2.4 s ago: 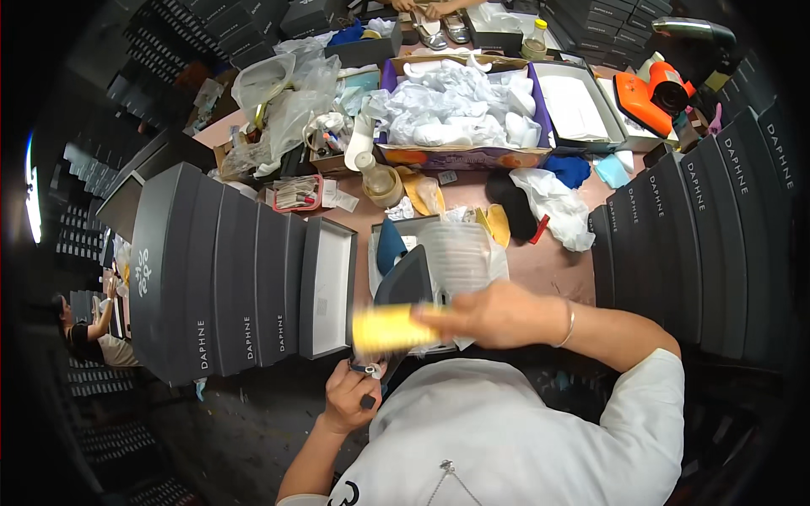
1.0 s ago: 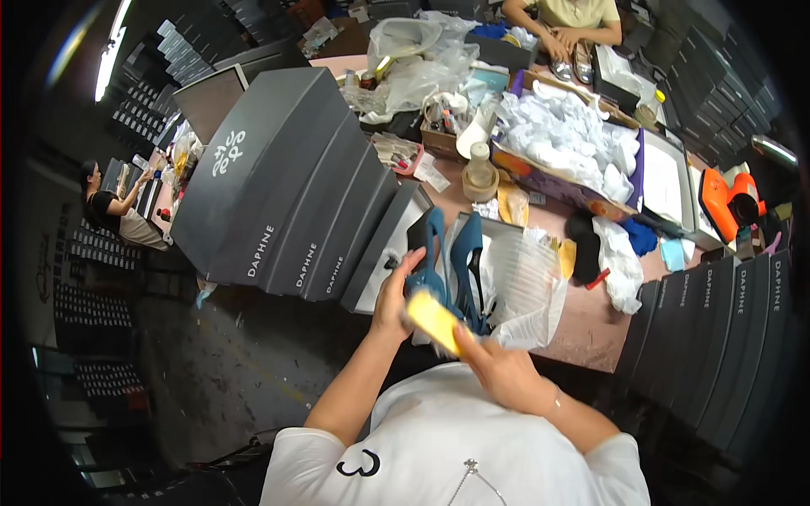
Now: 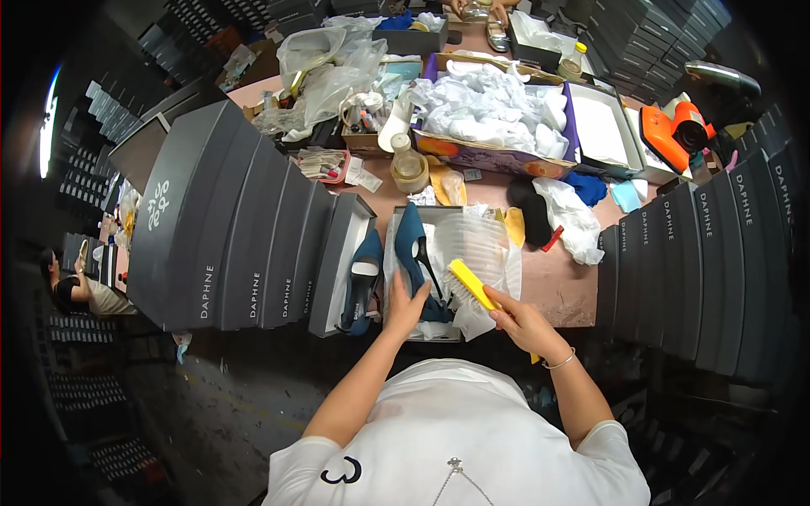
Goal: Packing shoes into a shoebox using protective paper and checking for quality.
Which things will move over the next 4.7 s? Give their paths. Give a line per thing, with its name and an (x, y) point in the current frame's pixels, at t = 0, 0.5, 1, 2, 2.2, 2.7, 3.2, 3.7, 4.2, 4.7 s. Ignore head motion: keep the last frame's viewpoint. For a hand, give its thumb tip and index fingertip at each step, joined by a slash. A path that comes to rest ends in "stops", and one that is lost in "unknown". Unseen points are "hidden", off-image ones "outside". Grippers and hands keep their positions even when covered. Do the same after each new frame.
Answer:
yellow cleaning brush: (476, 288) (520, 259) (424, 320) (572, 210) stops
teal high-heeled shoe: (419, 259) (393, 266) (414, 266) (428, 271) stops
small white paper wad: hidden hidden hidden (489, 198) (474, 187) hidden hidden hidden hidden hidden
white tissue paper sheet: hidden hidden hidden hidden hidden hidden hidden (431, 93) (434, 87) (455, 157)
left hand: (428, 285)/(396, 272) (394, 254)/(412, 253) (406, 272)/(415, 273) (429, 322)/(428, 312) (427, 306)/(427, 297) (423, 294)/(412, 286) (430, 301)/(426, 298) (430, 300)/(409, 280) (445, 250)/(439, 232) (401, 180)/(400, 170)
right hand: (492, 315)/(487, 288) (522, 289)/(521, 261) (446, 355)/(440, 325) (492, 208)/(497, 193) (471, 193)/(478, 174) (431, 200)/(431, 190) (422, 209)/(413, 203) (536, 140)/(548, 108) (442, 84)/(442, 74) (504, 156)/(496, 150)

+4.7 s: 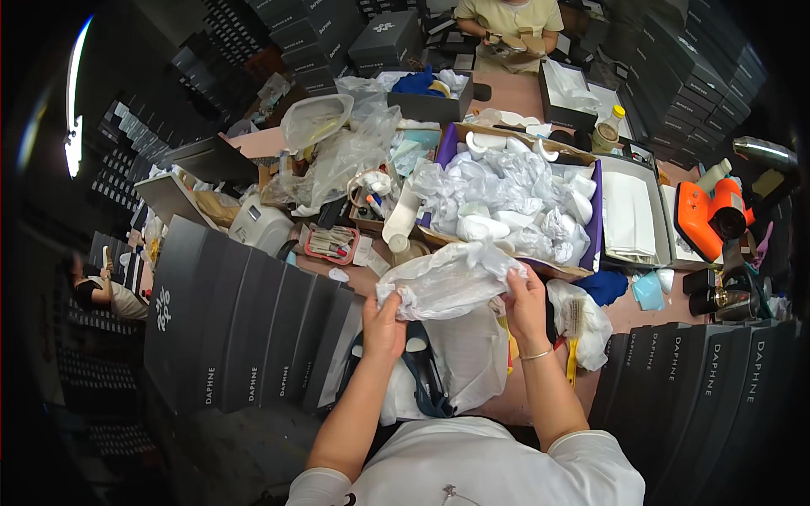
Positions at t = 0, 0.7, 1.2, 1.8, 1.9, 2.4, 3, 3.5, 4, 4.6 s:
white tissue paper sheet: (449, 281) (427, 385) (396, 347) (396, 332) (391, 339) stops
white tissue paper sheet: hidden hidden (533, 202) (518, 175) (489, 229) (441, 335) (422, 391) (429, 397) (412, 450) (403, 425)
left hand: (395, 290)/(396, 278) (427, 372)/(424, 345) (384, 338)/(379, 325) (417, 364)/(398, 327) (448, 330)/(423, 294) (435, 347)/(434, 335) (390, 382)/(399, 389) (423, 404)/(418, 380) (409, 473)/(408, 471) (398, 425)/(400, 418)
right hand: (510, 270)/(503, 259) (445, 333)/(439, 333) (551, 211)/(551, 204) (528, 212)/(534, 201) (508, 268)/(506, 250) (456, 335)/(461, 301) (466, 395)/(460, 327) (430, 399)/(432, 388) (433, 469)/(438, 456) (432, 423)/(432, 410)

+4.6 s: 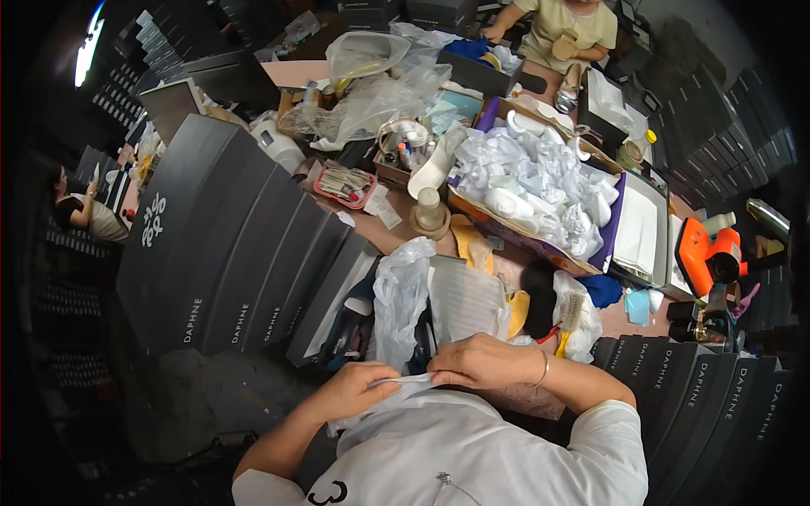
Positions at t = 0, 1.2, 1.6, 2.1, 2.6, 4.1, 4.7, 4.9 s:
white tissue paper sheet: (400, 301) (400, 301) (391, 306) (409, 319) (408, 372) (393, 356) (391, 369) (398, 362)
white tissue paper sheet: (399, 390) (409, 331) (460, 301) (473, 358) hidden hidden hidden hidden
left hand: (399, 388)/(399, 382) (391, 305)/(389, 299) (388, 284)/(387, 280) (388, 324)/(387, 306) (376, 332)/(383, 312) (397, 349)/(408, 333) (387, 357)/(406, 346) (391, 354)/(401, 341)
right hand: (440, 390)/(440, 375) (422, 333)/(423, 324) (480, 299)/(468, 282) (461, 304)/(462, 297) (473, 331)/(460, 330) (433, 373)/(403, 353) (435, 360)/(407, 338) (436, 368)/(422, 340)

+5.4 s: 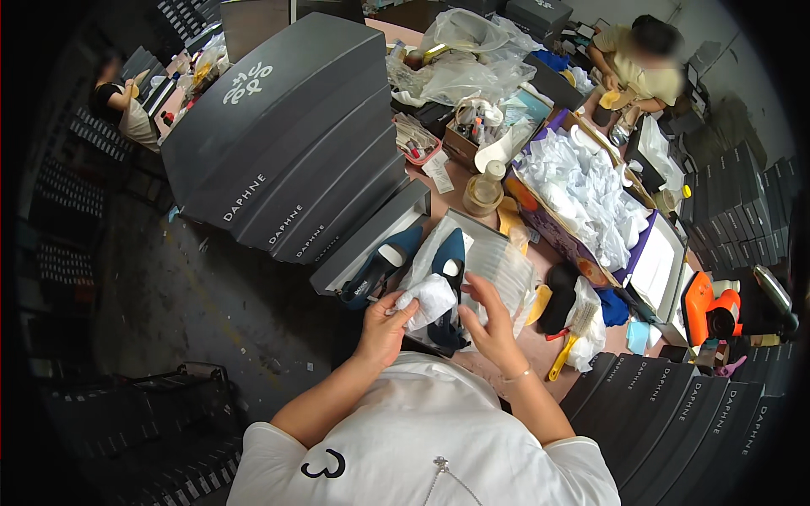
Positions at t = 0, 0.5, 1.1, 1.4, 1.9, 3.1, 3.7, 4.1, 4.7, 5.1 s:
teal high-heeled shoe: (448, 286) (448, 286) (461, 285) (464, 291) (468, 297) (451, 261) stops
white tissue paper sheet: (428, 301) (461, 324) (459, 249) (456, 263) (451, 270) hidden hidden hidden hidden hidden
white tissue paper sheet: hidden hidden hidden hidden hidden (473, 277) (463, 242) (413, 273) (433, 293) (454, 288)
white tissue paper sheet: hidden hidden hidden hidden hidden (547, 151) (495, 222) (469, 246) (445, 258) (467, 243)
left hand: (418, 304)/(421, 291) (438, 318)/(439, 295) (454, 308)/(454, 287) (455, 314)/(458, 292) (445, 328)/(454, 301) (484, 279)/(485, 277) (469, 236)/(476, 226) (405, 262)/(417, 245) (395, 264)/(393, 242) (424, 303)/(445, 286)
right hand: (451, 314)/(462, 275) (459, 332)/(471, 301) (448, 271)/(457, 255) (456, 278)/(463, 253) (451, 278)/(475, 232) (550, 155)/(556, 146) (493, 252)/(497, 240) (493, 282)/(489, 272) (466, 278)/(461, 274) (481, 266)/(476, 252)

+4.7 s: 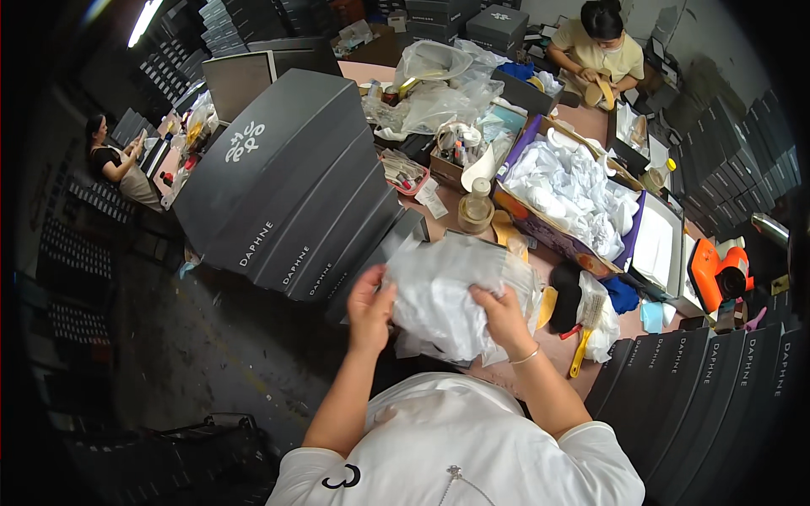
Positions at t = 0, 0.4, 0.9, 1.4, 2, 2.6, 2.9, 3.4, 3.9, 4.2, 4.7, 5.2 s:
white tissue paper sheet: (440, 310) (459, 302) (450, 309) (445, 337) (452, 312) (448, 331) (466, 336) (449, 321) (453, 312) (461, 316) (442, 321) (463, 376)
white tissue paper sheet: (445, 276) (464, 258) (453, 271) (445, 337) (452, 312) (448, 331) (466, 336) (449, 321) (453, 312) (461, 316) (442, 321) (463, 376)
left hand: (400, 289)/(396, 270) (432, 320)/(452, 303) (418, 310)/(439, 290) (428, 303)/(430, 299) (447, 311)/(446, 300) (429, 311)/(435, 294) (443, 316)/(452, 297) (445, 324)/(454, 305) (431, 320)/(448, 306) (444, 325)/(450, 308) (441, 331)/(435, 314) (389, 308)/(381, 300)
right hand: (468, 291)/(463, 288) (479, 277)/(473, 266) (477, 290)/(470, 283) (519, 319)/(498, 296) (473, 307)/(466, 284) (482, 336)/(469, 307) (493, 327)/(489, 289) (473, 334)/(463, 296) (481, 320)/(468, 297) (482, 314)/(478, 299) (445, 350)/(455, 301) (463, 389)/(456, 368)

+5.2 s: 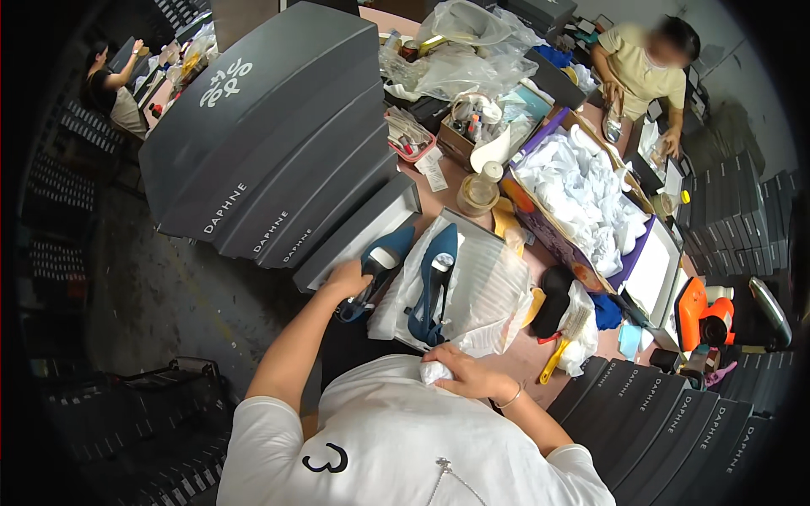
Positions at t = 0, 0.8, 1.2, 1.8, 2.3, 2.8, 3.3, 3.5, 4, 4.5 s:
teal high-heeled shoe: (376, 269) (421, 314) (434, 326) (413, 314) (384, 257) (394, 253) (438, 324) (454, 330) (453, 328) (455, 319)
teal high-heeled shoe: (434, 283) (434, 283) (434, 283) (434, 283) (434, 283) (433, 283) (505, 333) (493, 340) (494, 340) (491, 269)
white tissue paper sheet: (435, 371) (420, 285) (440, 289) (420, 272) (396, 240) (404, 238) hidden hidden hidden hidden
white tissue paper sheet: (435, 371) (420, 285) (440, 289) (420, 272) (396, 240) (404, 238) hidden hidden hidden hidden
left hand: (368, 278)/(361, 267) (425, 335)/(417, 308) (430, 351)/(430, 314) (398, 329)/(411, 307) (362, 303)/(368, 271) (372, 286)/(394, 272) (434, 293)/(467, 279) (456, 285)/(474, 295) (460, 283)/(465, 293) (468, 293)/(486, 306)
right hand: (434, 384)/(430, 361) (417, 304)/(423, 278) (428, 300)/(461, 229) (460, 292)/(497, 238) (440, 348)/(456, 325) (404, 339)/(417, 323) (570, 256)/(543, 263) (533, 261)/(521, 273) (526, 268)/(514, 279) (514, 258)/(502, 256)

